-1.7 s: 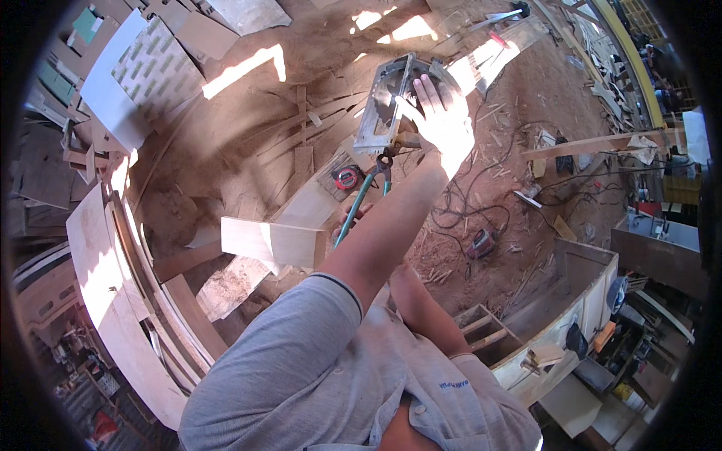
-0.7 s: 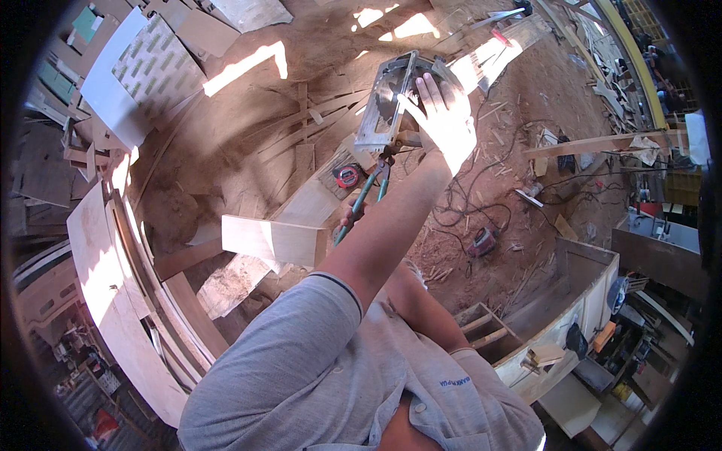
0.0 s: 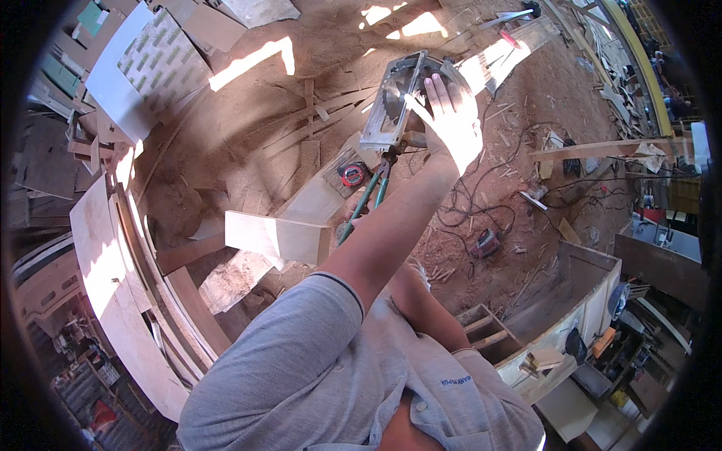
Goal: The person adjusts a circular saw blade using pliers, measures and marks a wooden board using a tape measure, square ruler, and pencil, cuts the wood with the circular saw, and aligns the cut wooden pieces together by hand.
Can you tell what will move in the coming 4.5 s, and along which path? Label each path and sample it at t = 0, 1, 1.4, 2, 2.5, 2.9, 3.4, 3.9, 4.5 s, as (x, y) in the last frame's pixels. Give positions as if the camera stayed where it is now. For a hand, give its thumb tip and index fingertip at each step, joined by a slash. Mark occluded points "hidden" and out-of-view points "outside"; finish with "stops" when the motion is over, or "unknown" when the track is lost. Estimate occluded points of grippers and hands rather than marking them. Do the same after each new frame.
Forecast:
red circular saw: (411, 99) (412, 100) (416, 99) (425, 97) (425, 100) (423, 101) (421, 94) (432, 109) (435, 119)
green-handled pliers: (372, 187) (378, 180) (495, 158) (462, 72) (468, 71) (471, 70) stops
left hand: (474, 120)/(451, 85) (468, 122)/(453, 85) (459, 137)/(442, 87) (473, 137)/(445, 93) (472, 126)/(445, 86) (469, 130)/(443, 89) (449, 145)/(430, 104) (428, 158)/(434, 121) (427, 134)/(422, 129)
right hand: (365, 205)/(351, 201) (371, 228)/(366, 216) (484, 175)/(495, 169) (466, 82)/(470, 65) (470, 70)/(476, 55) (477, 90)/(478, 82) (463, 123)/(458, 106) (463, 157)/(448, 143) (442, 168)/(428, 157)

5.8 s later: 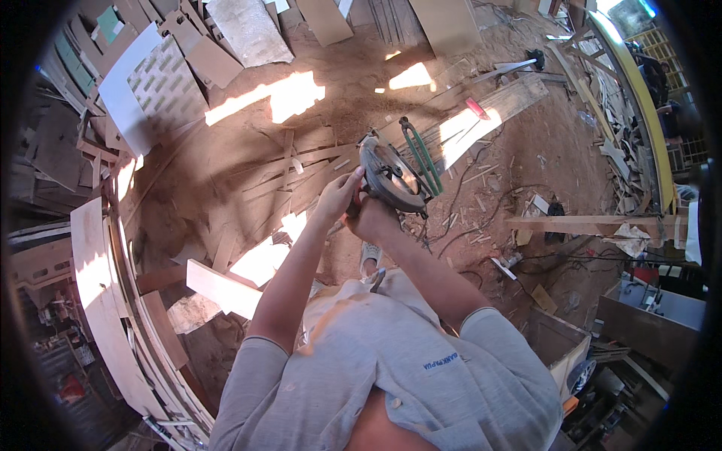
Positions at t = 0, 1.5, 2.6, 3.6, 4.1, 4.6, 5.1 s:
red circular saw: (389, 180) (375, 189) stops
short pale wooden board: (226, 289) (223, 288) (246, 293) (227, 296) stops
red and black tape measure: (278, 248) (278, 248) (278, 248) (282, 255) (249, 299) (224, 317) (257, 267)
red-handled square ruler: (473, 122) (474, 124) (301, 210) (323, 233) (328, 231) (254, 268) (254, 268)
left hand: (359, 171)/(361, 185) (245, 299)/(234, 304) (270, 293)/(280, 295) (296, 260)/(290, 240) (275, 306)/(267, 281) (252, 322)/(240, 308) (225, 310)/(224, 310)
right hand: (343, 213)/(359, 204) (470, 141)/(484, 154) (346, 246)/(363, 248) (336, 253)/(352, 258) (336, 253)/(354, 250) (246, 327)/(251, 300) (279, 263)/(290, 239)

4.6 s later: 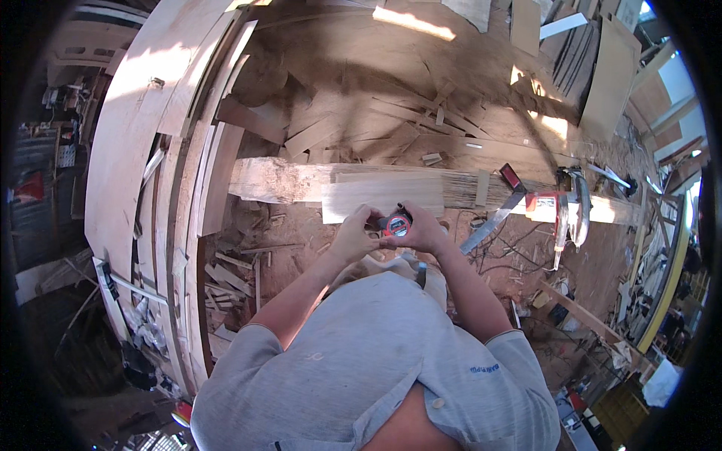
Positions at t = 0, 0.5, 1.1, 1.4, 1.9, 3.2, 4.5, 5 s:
red and black tape measure: (397, 224) (458, 196) (462, 198) (419, 198) (332, 194) (261, 181) stops
red-handled square ruler: (507, 207) (507, 207) (507, 207) (507, 207) (507, 207) (446, 199) (440, 205) (439, 205)
dark pencil: hidden hidden hidden hidden hidden hidden (444, 231) (449, 194)
left hand: (392, 242)/(380, 217) (326, 203)/(319, 201) (320, 194)/(316, 198) (324, 186)/(319, 189) (337, 190)/(340, 189) (413, 179)/(412, 163) (416, 186)/(422, 171) (416, 185)/(422, 170)
right hand: (384, 244)/(397, 217) (447, 201)/(465, 187) (445, 203)/(465, 189) (402, 206)/(423, 190) (372, 213)/(380, 186) (415, 231)/(427, 228) (444, 225)/(443, 218) (447, 187)/(444, 184)

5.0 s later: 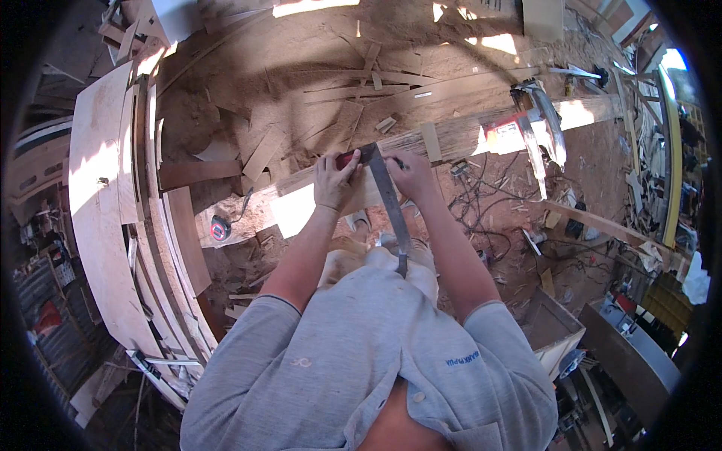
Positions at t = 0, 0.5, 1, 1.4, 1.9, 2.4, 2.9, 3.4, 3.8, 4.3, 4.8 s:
red circular saw: (527, 129) (527, 129) (527, 129) (527, 129) (527, 129) (527, 129) (528, 126) (531, 128) (541, 193) (452, 217) (440, 211)
short pale wooden board: (325, 200) (325, 200) (339, 191) (338, 191) (336, 191) (335, 186) (346, 181) (346, 183) (352, 180) stops
red-handled square ruler: (382, 184) (384, 181) (471, 158) (462, 156) stops
dark pencil: (398, 162) (401, 224) (453, 193) (449, 182) (447, 148) (453, 138) stops
left hand: (360, 168)/(359, 151) (360, 168)/(357, 150) (355, 166)/(345, 148) (353, 166)/(345, 154) (350, 167)/(346, 158) (349, 200)/(349, 152) (354, 169)/(358, 141) (354, 179)/(358, 148) (383, 192)/(369, 139) (368, 197)/(349, 153) (354, 178)/(350, 154)
right hand: (389, 158)/(387, 155) (387, 221)/(398, 217) (445, 179)/(453, 188) (439, 174)/(450, 172) (440, 151)/(452, 138) (465, 153)/(479, 135) (510, 149)/(520, 142) (529, 146)/(530, 134) (551, 220)/(549, 214) (502, 218)/(469, 219) (497, 207)/(462, 216)

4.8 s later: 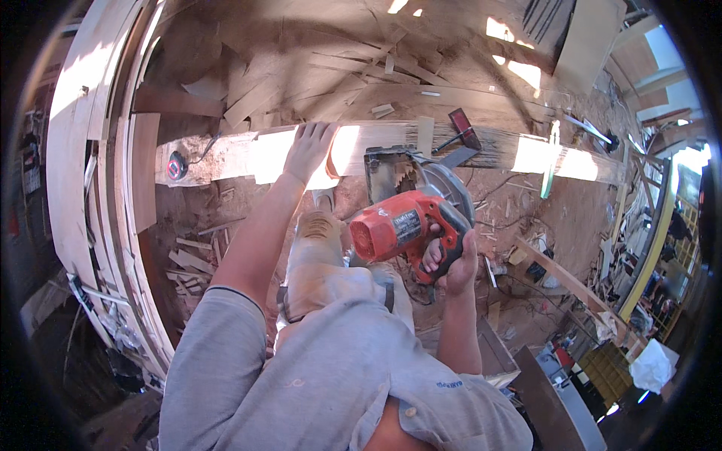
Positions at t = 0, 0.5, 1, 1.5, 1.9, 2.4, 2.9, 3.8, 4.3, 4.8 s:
left hand: (331, 151)/(334, 124) (332, 155)/(338, 122) (334, 162)/(339, 123) (334, 175)/(339, 124) stops
right hand: (476, 230)/(435, 227) (479, 241)/(434, 240) (479, 239)/(439, 241) (477, 240)/(438, 242) (477, 239)/(438, 241) (477, 237)/(438, 238) stops

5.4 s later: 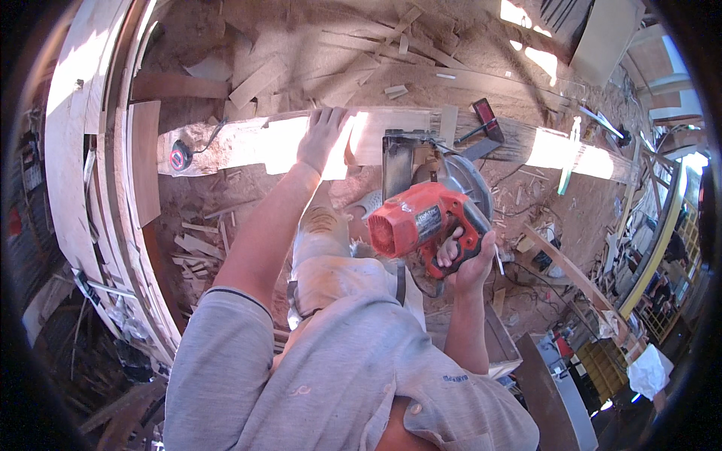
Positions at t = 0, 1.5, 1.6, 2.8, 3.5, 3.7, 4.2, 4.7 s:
red circular saw: (431, 206) (433, 199) (433, 199) (434, 190) (435, 185) (435, 183) (435, 178) (436, 175)
left hand: (348, 159)/(354, 109) (350, 164)/(356, 111) (350, 164)/(356, 111) (352, 166)/(355, 112) (355, 166)/(356, 113) (357, 168)/(354, 113) (358, 169)/(354, 112) (364, 174)/(353, 113)
right hand: (499, 233)/(458, 233) (500, 226)/(460, 225) (500, 226)/(460, 224) (504, 216)/(462, 217) unknown

